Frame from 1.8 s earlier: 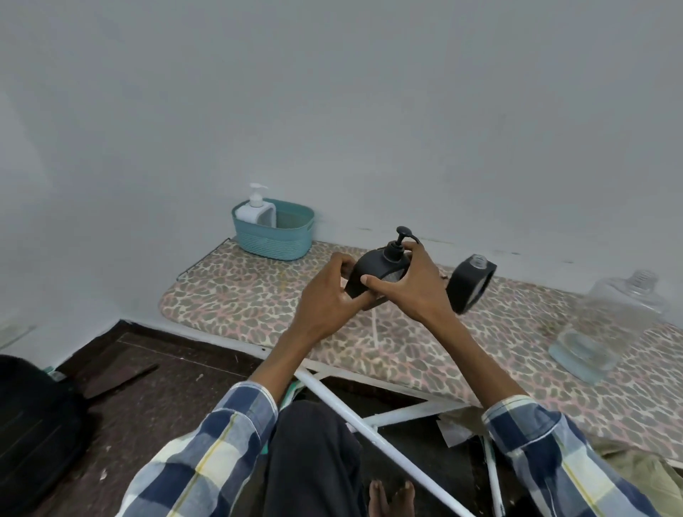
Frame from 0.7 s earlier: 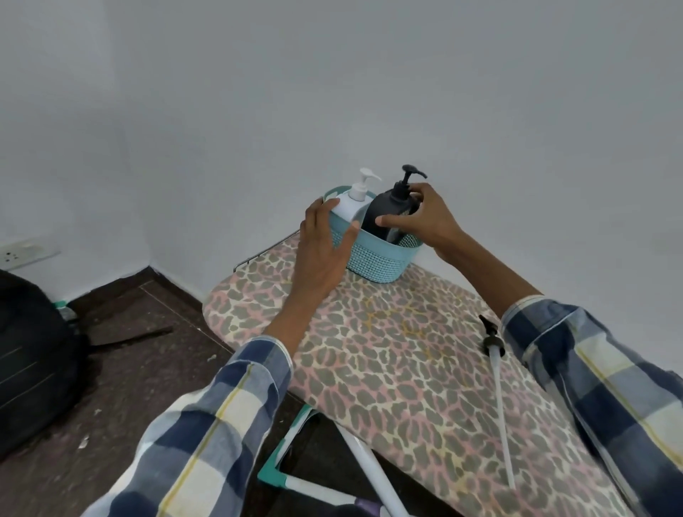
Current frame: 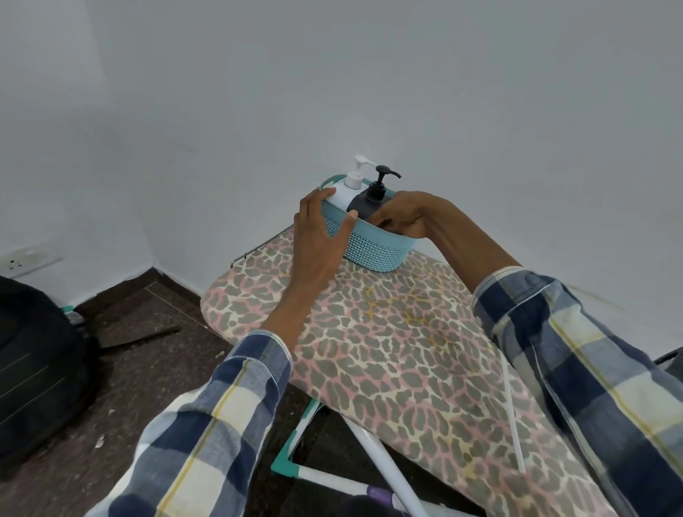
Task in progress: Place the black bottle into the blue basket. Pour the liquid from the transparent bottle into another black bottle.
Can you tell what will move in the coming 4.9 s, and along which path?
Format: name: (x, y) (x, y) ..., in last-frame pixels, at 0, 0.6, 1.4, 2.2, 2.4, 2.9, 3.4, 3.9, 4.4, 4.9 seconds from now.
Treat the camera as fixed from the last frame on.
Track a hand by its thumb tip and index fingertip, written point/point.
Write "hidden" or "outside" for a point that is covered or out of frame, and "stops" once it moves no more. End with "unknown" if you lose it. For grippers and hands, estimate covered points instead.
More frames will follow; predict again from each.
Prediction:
black dispenser bottle: (680, 391) (680, 391) (680, 391) (681, 393) (665, 388) (642, 388) (632, 381) (643, 382) (645, 383) (649, 383)
left hand: (351, 213)/(333, 193) (353, 214)/(334, 196) (539, 326)/(542, 304) outside/(673, 376) outside/(658, 374) (651, 422)/(623, 384) (644, 389)/(616, 341) (645, 376)/(639, 336) (653, 380)/(643, 336) (656, 382)/(647, 337)
right hand: (367, 230)/(371, 227) (375, 199)/(403, 204) (600, 334)/(603, 299) outside outside outside outside outside outside outside

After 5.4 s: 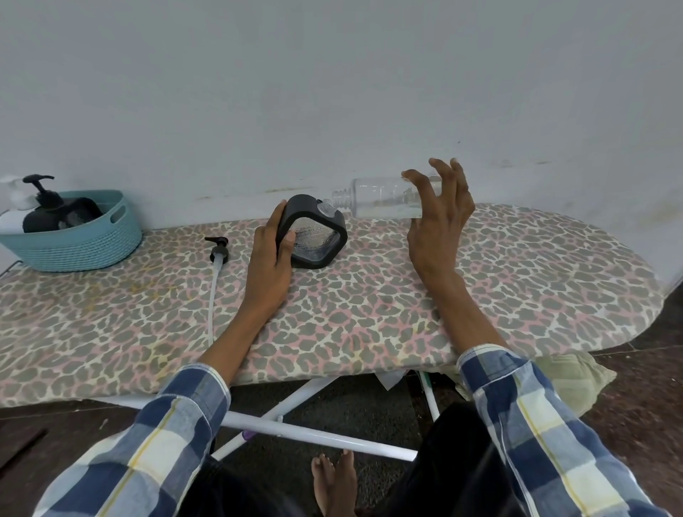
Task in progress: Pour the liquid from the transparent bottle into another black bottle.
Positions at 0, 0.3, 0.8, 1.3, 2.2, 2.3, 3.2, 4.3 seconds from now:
right hand: (432, 233)/(411, 176) (440, 230)/(414, 174) (443, 228)/(415, 171) (446, 221)/(415, 168) (450, 216)/(416, 166) stops

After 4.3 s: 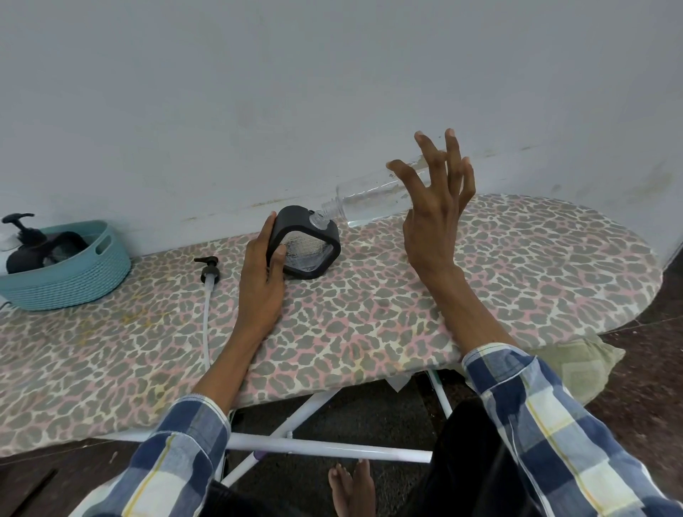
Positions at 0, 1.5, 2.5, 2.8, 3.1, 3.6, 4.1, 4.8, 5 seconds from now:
right hand: (441, 210)/(401, 165) (441, 210)/(402, 164) (440, 205)/(402, 163) (440, 203)/(402, 163) (441, 202)/(403, 163) (439, 199)/(401, 163) (439, 199)/(400, 162) (433, 211)/(401, 165) (428, 225)/(397, 171)

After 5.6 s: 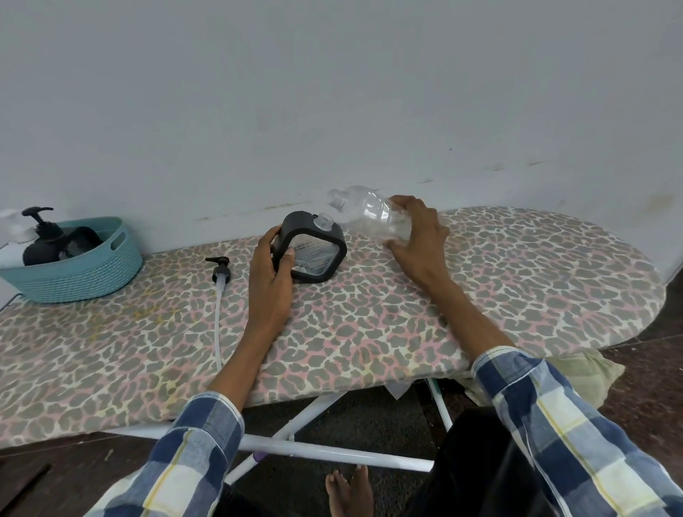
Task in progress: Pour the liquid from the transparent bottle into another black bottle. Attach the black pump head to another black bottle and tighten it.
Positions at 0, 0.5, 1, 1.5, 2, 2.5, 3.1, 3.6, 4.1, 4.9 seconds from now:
black dispenser bottle: (311, 247) (302, 250) (299, 257) (309, 258) (303, 260) (312, 257) (313, 257) (312, 257) (312, 257) (322, 256)
transparent plastic bottle: (374, 213) (387, 208) stops
black pump head: hidden hidden hidden (260, 264) (267, 264) (273, 264) (247, 245) (250, 181) (243, 173) (302, 214)
left hand: (288, 249)/(281, 227) (278, 258)/(272, 243) (297, 273)/(278, 255) (304, 277)/(289, 250) (287, 267)/(283, 257) (280, 274)/(269, 250) (229, 247)/(231, 236) (226, 166)/(237, 149) (218, 158)/(230, 140) (315, 219)/(300, 195)
right hand: (383, 245)/(391, 204) (369, 248)/(394, 216) (366, 255)/(393, 219) (379, 223)/(421, 210) (291, 271)/(316, 227) (304, 262)/(336, 241) (306, 260)/(330, 240) stops

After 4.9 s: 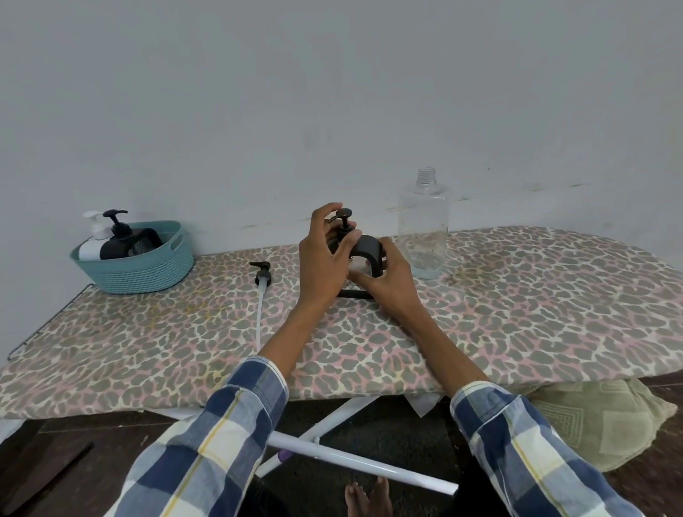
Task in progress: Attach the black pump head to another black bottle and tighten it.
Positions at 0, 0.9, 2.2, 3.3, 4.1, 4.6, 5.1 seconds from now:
left hand: (355, 231)/(342, 208) (346, 232)/(334, 226) (352, 232)/(342, 225) (348, 234)/(339, 227) (341, 235)/(345, 225) stops

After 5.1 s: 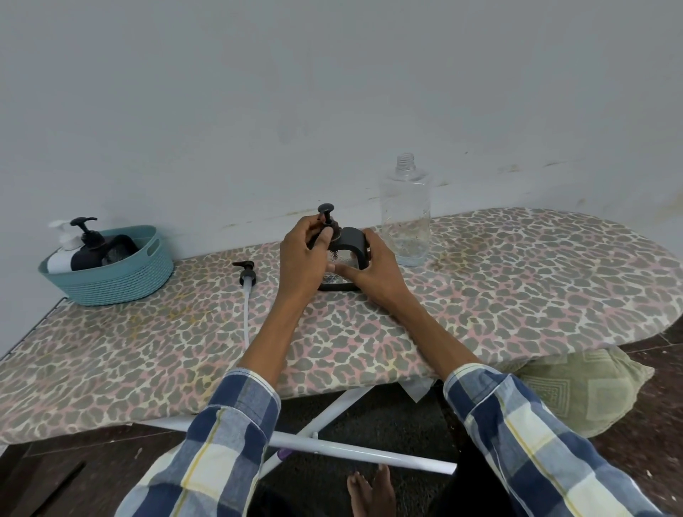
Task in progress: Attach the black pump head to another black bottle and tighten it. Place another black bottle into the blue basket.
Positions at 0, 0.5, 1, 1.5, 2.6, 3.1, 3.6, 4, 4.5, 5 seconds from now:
black dispenser bottle: (341, 258) (341, 258) (353, 241) (374, 258) (316, 247) (323, 242) (326, 242) (287, 255) (172, 274) (107, 237)
black pump head: (328, 220) (327, 220) (300, 207) (355, 202) (295, 188) (289, 199) (296, 192) (245, 228) (161, 223) (91, 191)
left hand: (323, 230)/(326, 221) (341, 230)/(331, 225) (347, 190)/(346, 185) (393, 194)/(404, 197) (327, 185)/(335, 201) (316, 192)/(319, 210) (327, 188)/(330, 196) (303, 240)/(283, 244) (167, 269)/(150, 239) (72, 257)/(40, 235)
right hand: (330, 264)/(347, 240) (329, 260)/(346, 241) (365, 219)/(350, 220) (373, 217)/(345, 216) (335, 224)/(286, 251) (328, 238)/(316, 230) (339, 227)/(304, 241) (285, 255)/(295, 239) (160, 291)/(175, 215) (89, 262)/(103, 196)

